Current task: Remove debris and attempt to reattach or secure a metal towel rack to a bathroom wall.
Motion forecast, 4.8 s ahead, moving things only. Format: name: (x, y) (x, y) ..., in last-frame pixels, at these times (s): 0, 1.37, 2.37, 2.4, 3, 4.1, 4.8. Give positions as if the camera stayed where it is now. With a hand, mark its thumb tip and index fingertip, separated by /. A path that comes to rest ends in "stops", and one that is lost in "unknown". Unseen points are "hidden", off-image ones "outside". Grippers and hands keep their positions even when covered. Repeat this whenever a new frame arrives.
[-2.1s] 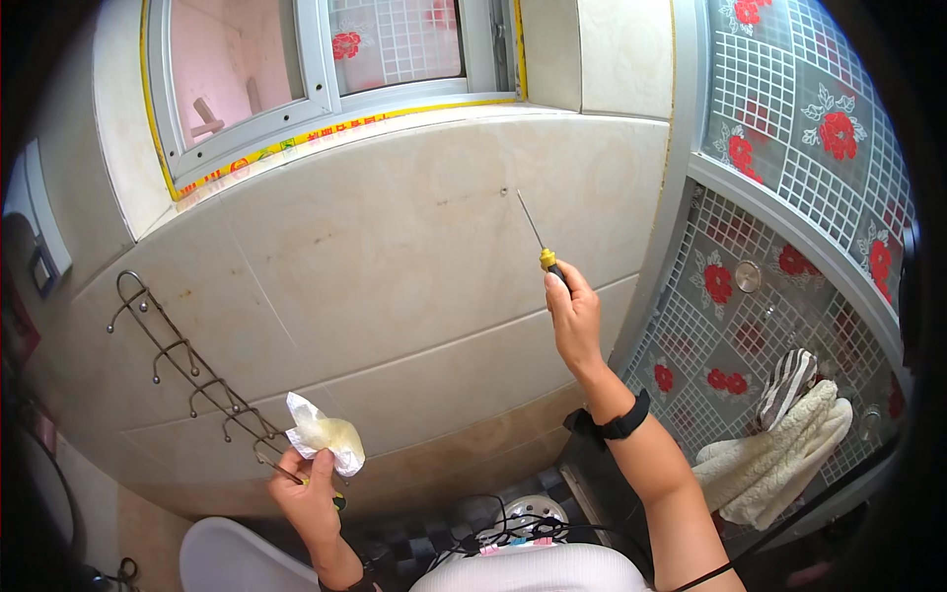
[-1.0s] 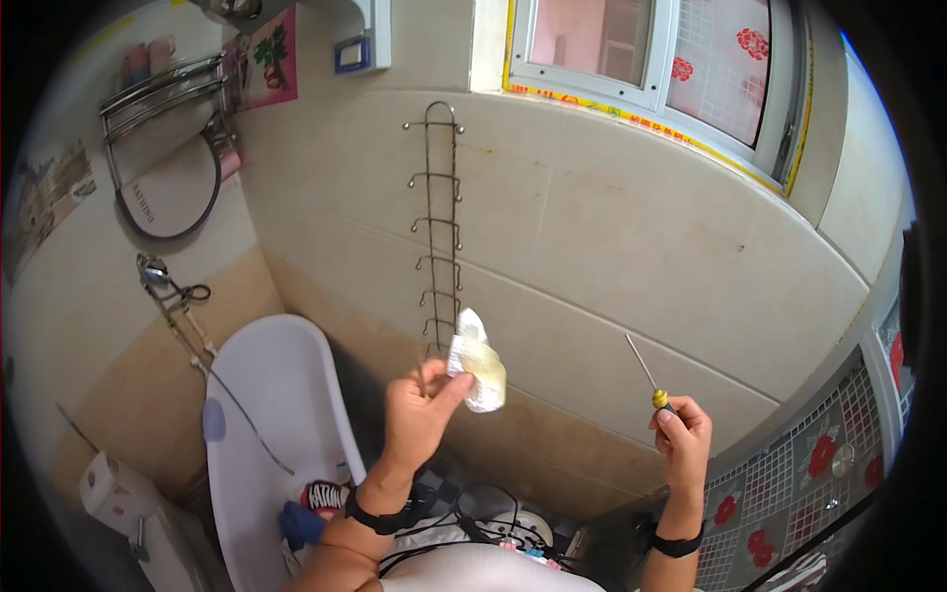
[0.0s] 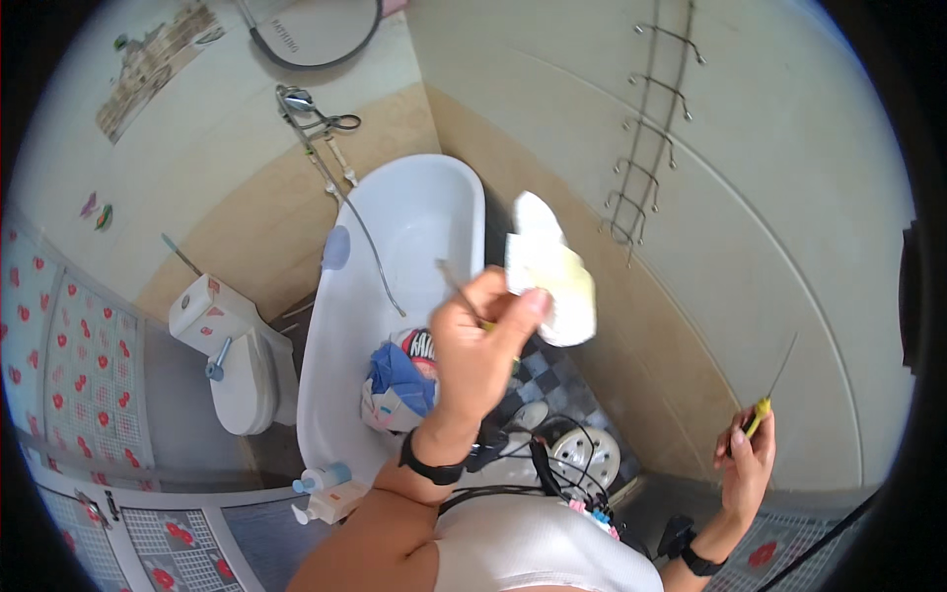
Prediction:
crumpled white tissue with yellow stain: (552, 275) (186, 562) (171, 556) (170, 554) (156, 561) (200, 489) (316, 332)
black-handled screwdriver with yellow collar: (765, 406) (454, 414) (352, 393) (353, 392) (354, 404) (610, 337) (710, 342)
green and yellow screwdriver: (484, 323) outside (183, 586) (183, 584) (171, 591) (210, 543) (287, 413)
left hand: (536, 296)/(537, 288) (183, 575)/(175, 565) (168, 568)/(167, 563) (168, 566)/(166, 561) (154, 569)/(153, 565) (193, 507)/(191, 495) (293, 355)/(282, 333)
right hand: (739, 430)/(746, 410) (456, 444)/(456, 431) (356, 418)/(356, 408) (358, 417)/(358, 408) (358, 431)/(358, 420) (606, 367)/(602, 355) (702, 362)/(699, 352)

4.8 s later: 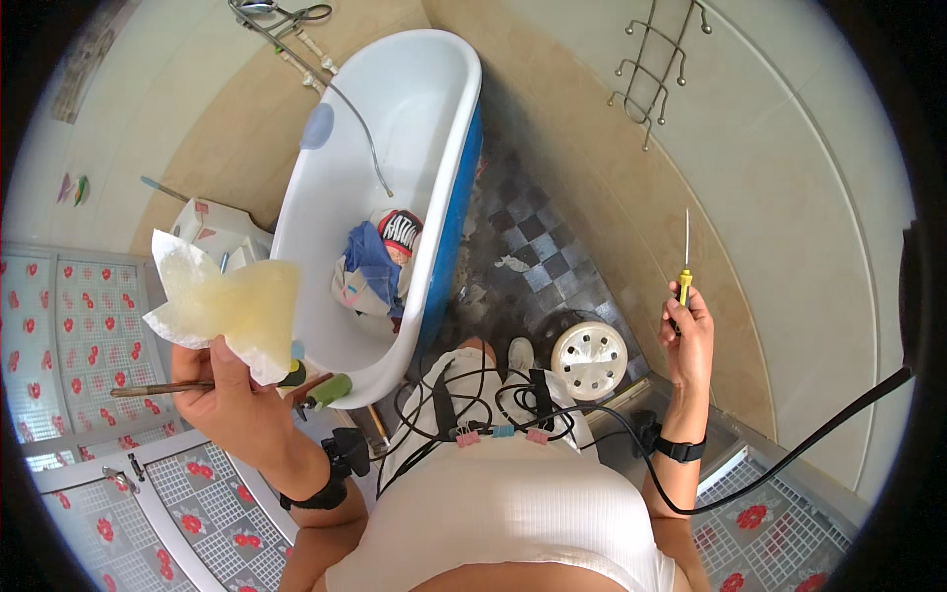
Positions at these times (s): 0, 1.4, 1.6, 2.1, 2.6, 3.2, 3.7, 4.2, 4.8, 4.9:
crumpled white tissue with yellow stain: (226, 302) (334, 26) (318, 32) outside (490, 4) (445, 21) (360, 34) (321, 67) (321, 75) (320, 75)
black-handled screwdriver with yellow collar: (685, 277) (651, 215) (649, 208) (679, 140) (523, 61) (486, 80) (407, 76) (372, 103) (373, 110) (371, 111)
green and yellow screwdriver: (215, 385) (291, 65) (278, 75) (395, 35) (462, 48) (446, 75) (363, 82) (331, 115) (331, 123) (330, 123)
left hand: (209, 333)/(199, 311) (319, 33)/(320, 34) (299, 40)/(301, 40) (421, 0)/(435, 6) (477, 12)/(484, 16) (442, 35)/(433, 40) (351, 46)/(351, 55) (316, 78)/(315, 90) (314, 87)/(315, 97) (313, 86)/(314, 97)
right hand: (673, 298)/(672, 284) (661, 233)/(655, 222) (658, 226)/(651, 216) (693, 182)/(694, 149) (552, 94)/(559, 75) (597, 70)/(602, 43) (750, 185)/(748, 180) (729, 205)/(727, 201) (734, 210)/(730, 208) (735, 212)/(731, 210)

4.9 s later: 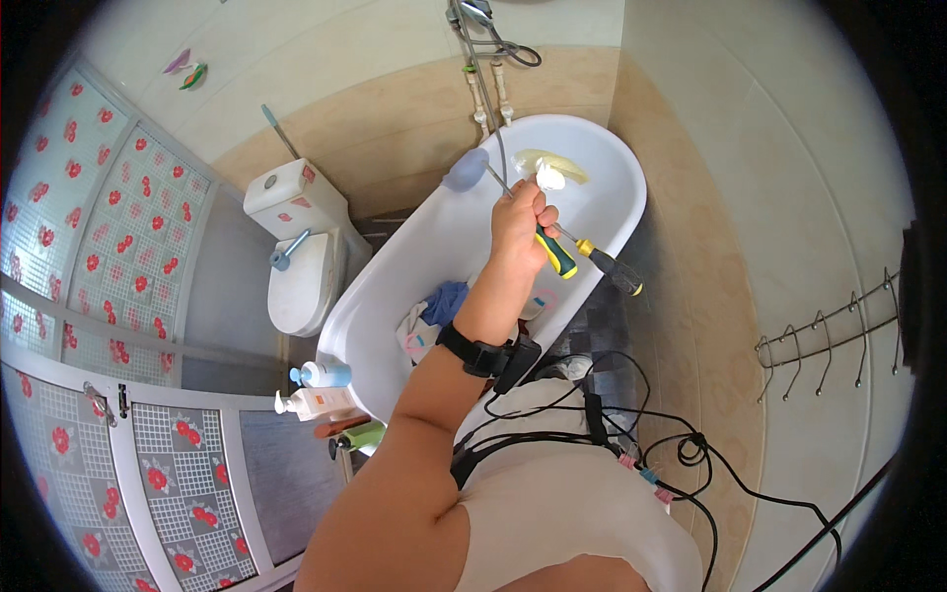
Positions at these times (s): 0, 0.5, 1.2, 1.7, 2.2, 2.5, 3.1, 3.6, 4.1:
crumpled white tissue with yellow stain: (550, 169) (565, 169) (566, 168) (654, 153) (769, 236) (792, 243) (852, 235) (864, 244) (861, 246)
black-handled screwdriver with yellow collar: (584, 247) (597, 249) (598, 246) (684, 247) (756, 346) (809, 434) hidden hidden hidden
green and yellow screwdriver: (536, 229) (549, 229) (551, 227) (634, 220) (732, 293) (756, 226) (814, 219) (850, 216) (849, 223)
left hand: (537, 175)/(533, 190) (553, 175)/(551, 188) (550, 174)/(551, 188) (638, 156)/(636, 176) (757, 230)/(756, 249) (780, 236)/(775, 246) (844, 218)/(843, 216) (858, 233)/(862, 228) (853, 235)/(859, 229)
right hand: (791, 469)/(788, 461) (789, 477)/(786, 470) (796, 481)/(791, 476) (864, 481)/(860, 466) (772, 377)/(738, 380) (805, 462)/(796, 453) unknown

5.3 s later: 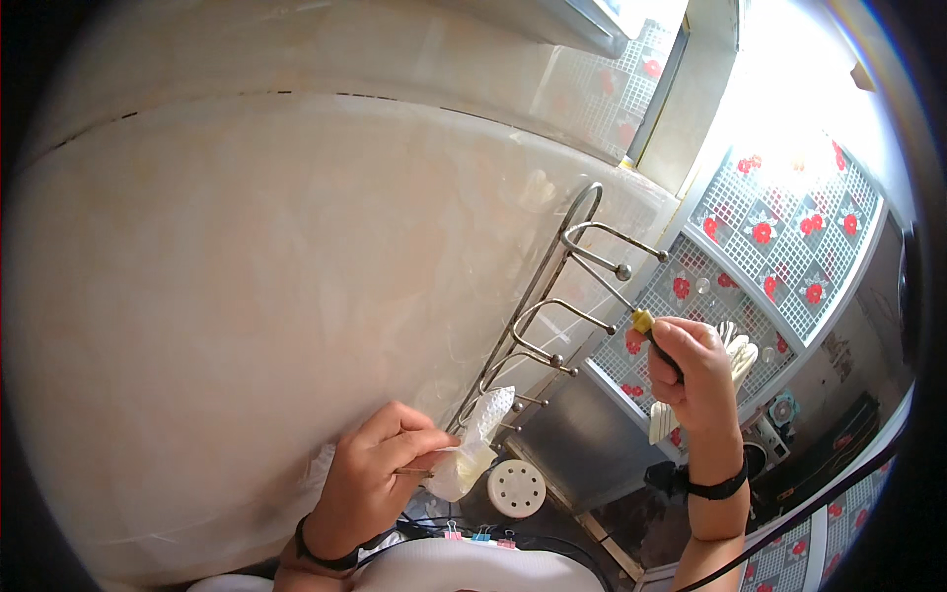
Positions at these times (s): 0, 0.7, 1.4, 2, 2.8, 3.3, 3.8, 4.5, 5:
crumpled white tissue with yellow stain: (471, 447) (462, 437) (545, 475) (645, 428) (643, 405) (629, 401) (628, 417) (623, 417) (622, 436)
black-handled screwdriver with yellow collar: (641, 320) (637, 315) (657, 374) (624, 395) (606, 385) (589, 385) (599, 388) (577, 402) (609, 411)
green and yellow screwdriver: (408, 472) (440, 474) (468, 474) (605, 419) (609, 407) (605, 418) (606, 423) (601, 439) (609, 426)
left hand: (437, 452)/(446, 441) (437, 442)/(438, 429) (524, 470)/(519, 460) (636, 420)/(638, 423) (636, 398)/(633, 403) (624, 396)/(621, 402) (621, 409)/(622, 412) (616, 409)/(617, 409) (617, 422)/(619, 424)
right hand: (662, 321)/(635, 340) (642, 330)/(650, 306) (652, 392)/(656, 371) (619, 429)/(621, 411) (590, 449)/(578, 428) (584, 443)/(565, 434) (613, 444)/(585, 446) (607, 441)/(596, 429) (629, 443)/(630, 426)

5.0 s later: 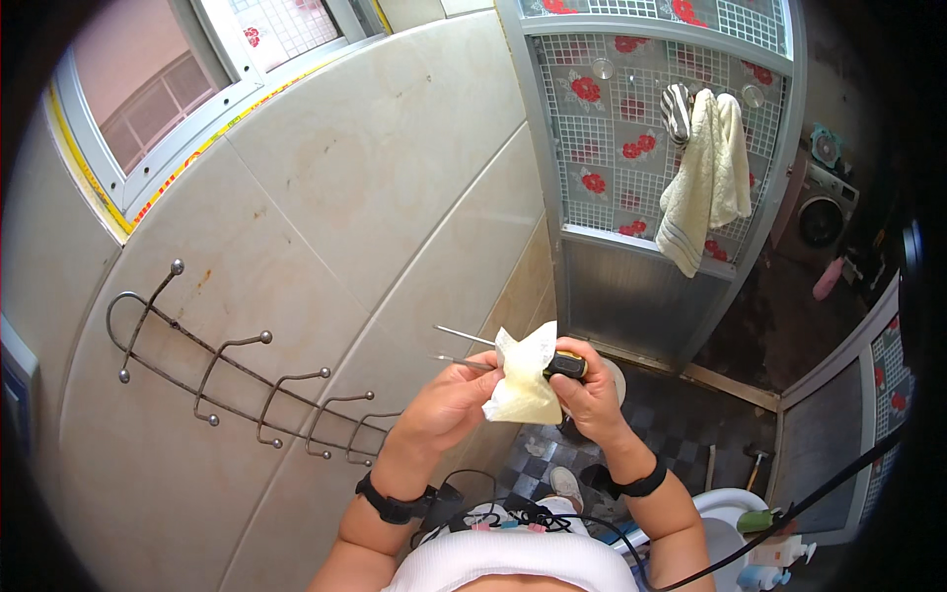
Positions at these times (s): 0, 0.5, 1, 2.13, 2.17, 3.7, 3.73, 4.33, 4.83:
crumpled white tissue with yellow stain: (524, 377) (548, 396) (548, 407) (416, 459) (400, 469) (266, 472) stops
black-handled screwdriver with yellow collar: (499, 346) (552, 315) (581, 318) (384, 441) (369, 451) (244, 483) (245, 482) stops
green and yellow screwdriver: (500, 370) (554, 338) (600, 333) (442, 364) (417, 367) (253, 336) (250, 335) (254, 337) (261, 340)
left hand: (497, 367)/(514, 360) (520, 392)/(527, 366) (510, 406)/(527, 401) (403, 467)/(398, 463) (383, 477)/(377, 474) (264, 482)/(250, 477) (265, 483)/(251, 477) stops
right hand: (555, 373)/(554, 343) (589, 351)/(585, 323) (624, 335)/(596, 327) (460, 413)/(467, 373) (432, 418)/(443, 372) (248, 350)/(279, 356) (244, 341)/(274, 359) (243, 352)/(282, 358) (277, 358)/(252, 324)

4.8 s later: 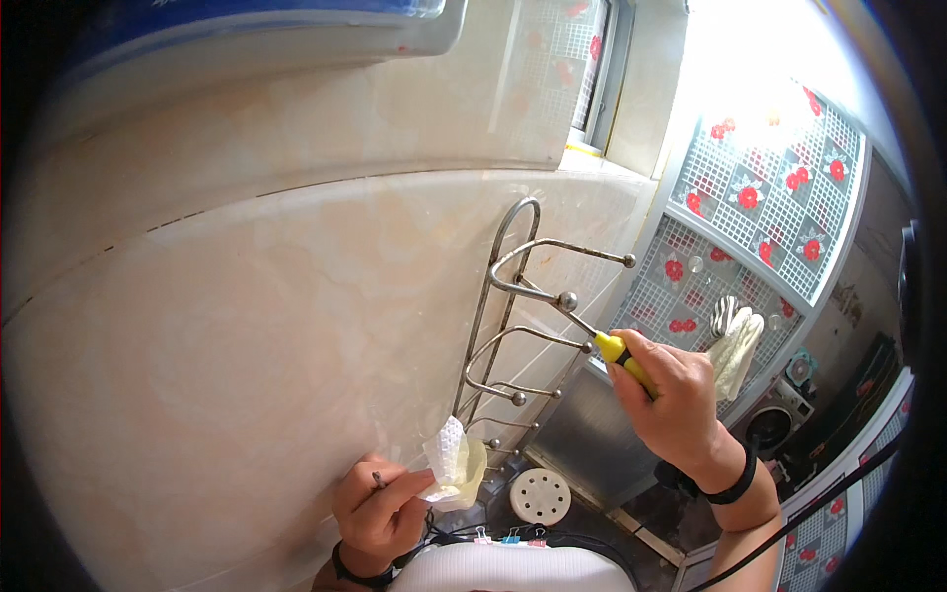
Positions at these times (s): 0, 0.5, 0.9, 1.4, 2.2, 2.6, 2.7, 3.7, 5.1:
crumpled white tissue with yellow stain: (453, 466) (439, 451) (429, 449) (439, 473) (417, 441) (444, 478) (444, 473) (383, 470) (419, 462)
black-handled screwdriver with yellow collar: (379, 482) (365, 470) (355, 465) (361, 490) (348, 463) (369, 494) (367, 488) (321, 486) (331, 482)
green and yellow screwdriver: (608, 345) (610, 330) (608, 327) (611, 340) (602, 331) (606, 341) (605, 341) (581, 375) (593, 344)
left hand: (410, 486)/(424, 471) (410, 476)/(411, 464) (401, 472)/(400, 462) (398, 491)/(404, 482) (398, 463)/(390, 459) (395, 489)/(414, 482) (396, 486)/(415, 479) (368, 483)/(367, 489) (389, 467)/(387, 465)
right hand: (615, 364)/(621, 332) (624, 351)/(628, 313) (625, 347)/(606, 334) (616, 363)/(611, 353) (624, 341)/(595, 356) (612, 361)/(614, 353) (606, 365)/(611, 347) (600, 399)/(577, 398) (629, 349)/(588, 371)

